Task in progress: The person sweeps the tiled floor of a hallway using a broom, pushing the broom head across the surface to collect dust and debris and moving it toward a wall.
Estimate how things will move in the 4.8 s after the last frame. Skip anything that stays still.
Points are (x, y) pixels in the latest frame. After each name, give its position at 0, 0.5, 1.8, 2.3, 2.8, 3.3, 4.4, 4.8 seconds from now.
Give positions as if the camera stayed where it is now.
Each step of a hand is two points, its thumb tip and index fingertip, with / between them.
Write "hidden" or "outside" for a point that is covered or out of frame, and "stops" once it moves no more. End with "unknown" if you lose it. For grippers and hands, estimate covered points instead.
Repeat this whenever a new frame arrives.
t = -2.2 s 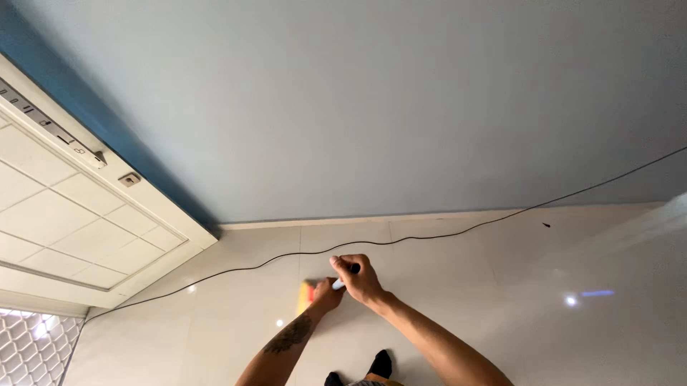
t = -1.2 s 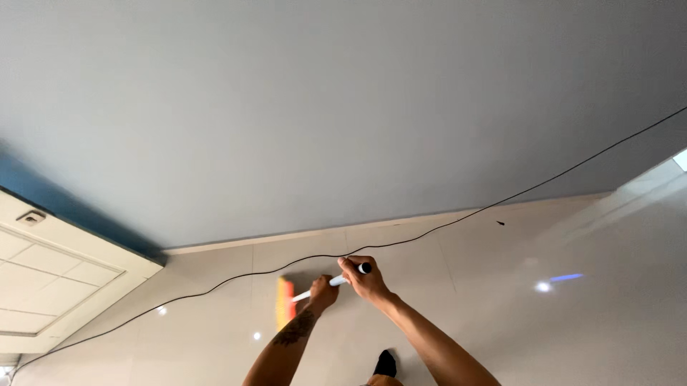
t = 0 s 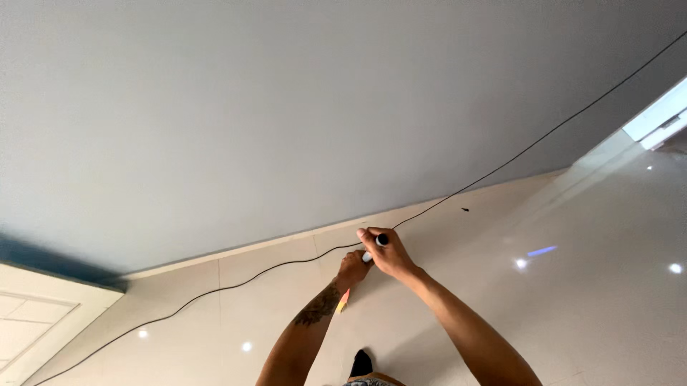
broom with white handle and red-yellow head: (352, 279) (284, 306) (391, 265) (365, 273) (411, 267) (426, 256) (404, 256) (440, 252)
left hand: (377, 256)/(369, 256) (327, 279)/(321, 278) (404, 265)/(399, 261) (394, 259)/(388, 255) (432, 260)/(428, 258) (438, 249)/(431, 248) (427, 243)/(415, 245) (454, 245)/(441, 247)
right hand: (359, 231)/(373, 251) (355, 244)/(358, 260) (421, 240)/(429, 257) (438, 224)/(442, 241) (444, 236)/(455, 251) (470, 219)/(485, 234) (465, 213)/(476, 228) (476, 224)/(490, 237)

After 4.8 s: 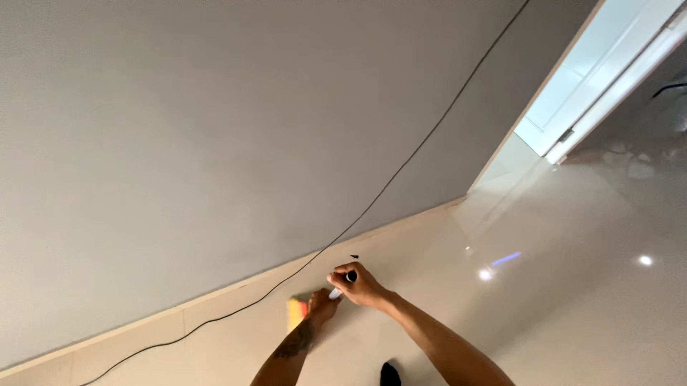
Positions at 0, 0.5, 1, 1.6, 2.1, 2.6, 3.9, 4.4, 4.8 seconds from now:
broom with white handle and red-yellow head: (315, 307) (332, 303) (317, 316) (328, 294) (414, 255) (450, 249) (370, 286) (424, 259) (320, 318)
left hand: (345, 293)/(335, 296) (355, 283)/(347, 283) (348, 293)/(340, 297) (354, 274)/(348, 271) (427, 244)/(419, 240) (453, 236)/(442, 234) (403, 265)/(391, 268) (435, 254)/(434, 254) (360, 289)/(350, 293)
right hand: (326, 277)/(342, 289) (342, 255)/(361, 266) (337, 271)/(346, 280) (368, 228)/(381, 238) (427, 216)/(443, 224) (461, 193)/(475, 205) (410, 230)/(427, 244) (407, 236)/(430, 250) (361, 262)/(369, 277)

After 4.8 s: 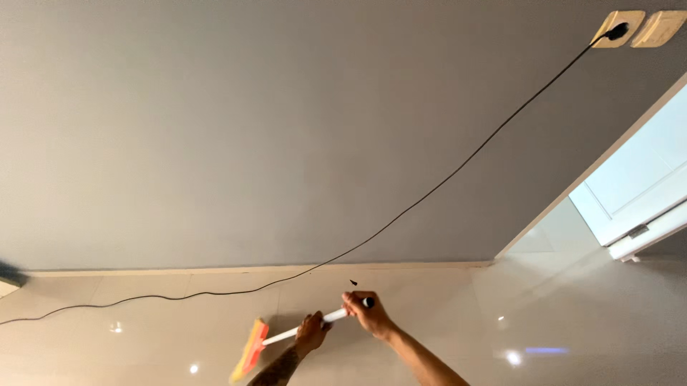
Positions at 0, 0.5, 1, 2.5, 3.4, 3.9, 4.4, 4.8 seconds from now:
broom with white handle and red-yellow head: (288, 335) (347, 330) (278, 338) (376, 351) (374, 363) (276, 354) (339, 361) (233, 349)
left hand: (337, 318)/(327, 318) (372, 322)/(371, 321) (325, 322)/(317, 319) (402, 344)/(394, 328) (390, 345)/(389, 344) (326, 341)/(319, 342) (359, 333)/(358, 332) (278, 331)/(273, 328)
right hand: (345, 295)/(348, 313) (345, 308)/(362, 329) (333, 302)/(339, 323) (398, 321)/(405, 338) (363, 333)/(378, 350) (339, 323)/(348, 343) (310, 327)/(327, 343) (266, 315)/(276, 332)

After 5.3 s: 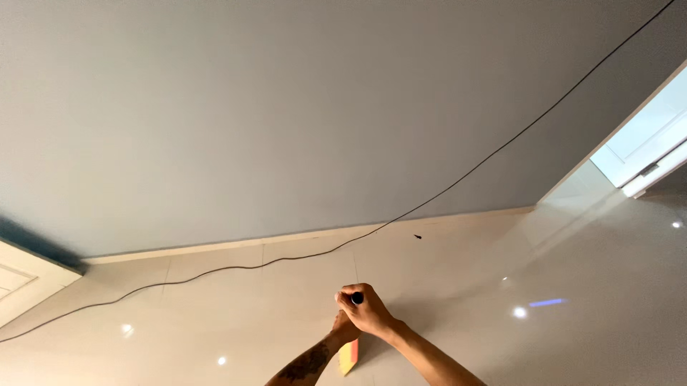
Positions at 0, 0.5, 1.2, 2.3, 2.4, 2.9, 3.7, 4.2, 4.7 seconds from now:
broom with white handle and red-yellow head: (351, 337) (271, 326) (307, 331) (197, 333) (179, 343) (254, 347) (178, 353) (78, 366) (157, 377)
left hand: (369, 319)/(359, 306) (311, 311)/(305, 310) (325, 311)/(320, 303) (242, 320)/(236, 320) (235, 326)/(227, 326) (284, 325)/(280, 314) (222, 334)/(220, 327) (156, 341)/(150, 342) (202, 339)/(195, 328)
right hand: (337, 296)/(355, 309) (313, 295)/(320, 309) (296, 291)/(314, 307) (221, 298)/(236, 316) (217, 311)/(225, 329) (217, 312)/(242, 326) (152, 316)/(172, 333) (120, 325)/(130, 341) (102, 346)/(127, 356)

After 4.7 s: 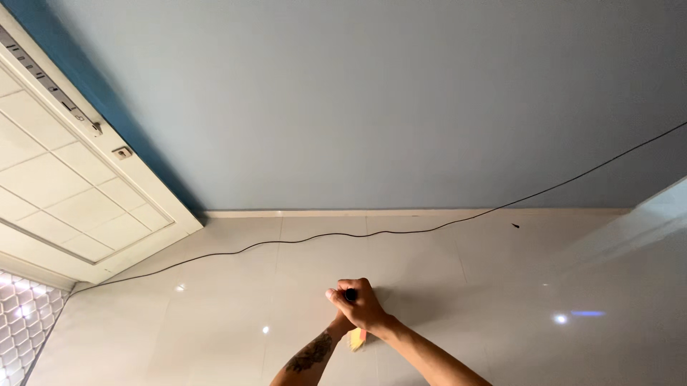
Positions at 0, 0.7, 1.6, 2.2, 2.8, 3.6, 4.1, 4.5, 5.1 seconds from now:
broom with white handle and red-yellow head: (356, 327) (254, 343) (216, 326) (332, 288) (368, 250) (337, 244) (395, 217) (339, 247) (452, 220)
left hand: (373, 299)/(363, 288) (298, 321)/(294, 322) (273, 313)/(263, 313) (347, 273)/(344, 271) (386, 258)/(381, 251) (371, 240)/(364, 239) (404, 237)/(403, 237) (377, 238)/(370, 238) (461, 231)/(456, 229)
right hand: (329, 293)/(351, 304) (287, 299)/(300, 317) (267, 302)/(277, 316) (324, 246)/(342, 261) (370, 224)/(377, 241) (387, 208)/(391, 223) (402, 201)/(416, 215) (387, 209)/(395, 224) (454, 191)/(471, 210)

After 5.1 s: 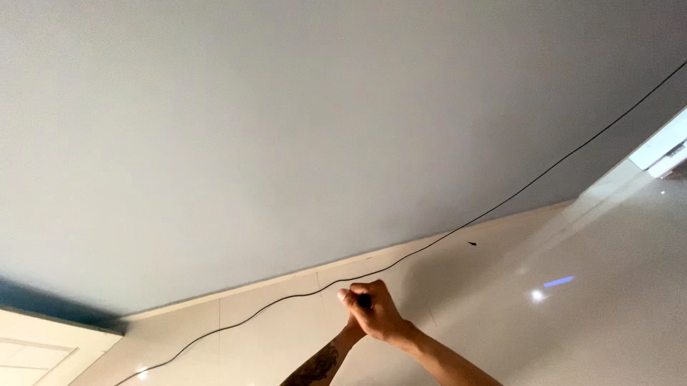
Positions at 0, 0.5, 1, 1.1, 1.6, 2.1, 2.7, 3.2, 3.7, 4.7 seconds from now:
broom with white handle and red-yellow head: (362, 306) (313, 324) (323, 319) (286, 332) (286, 353) outside outside outside outside outside
left hand: (384, 302)/(379, 299) (350, 303)/(348, 306) (352, 308)/(350, 308) (324, 309)/(323, 317) (314, 332)/(309, 325) (231, 355)/(228, 356) (271, 356)/(269, 344) outside outside outside
right hand: (343, 293)/(367, 311) (359, 287)/(369, 304) (344, 289)/(361, 304) (328, 296)/(342, 308) (258, 326)/(270, 338) (220, 345)/(231, 357) (180, 373)/(203, 384) outside outside outside

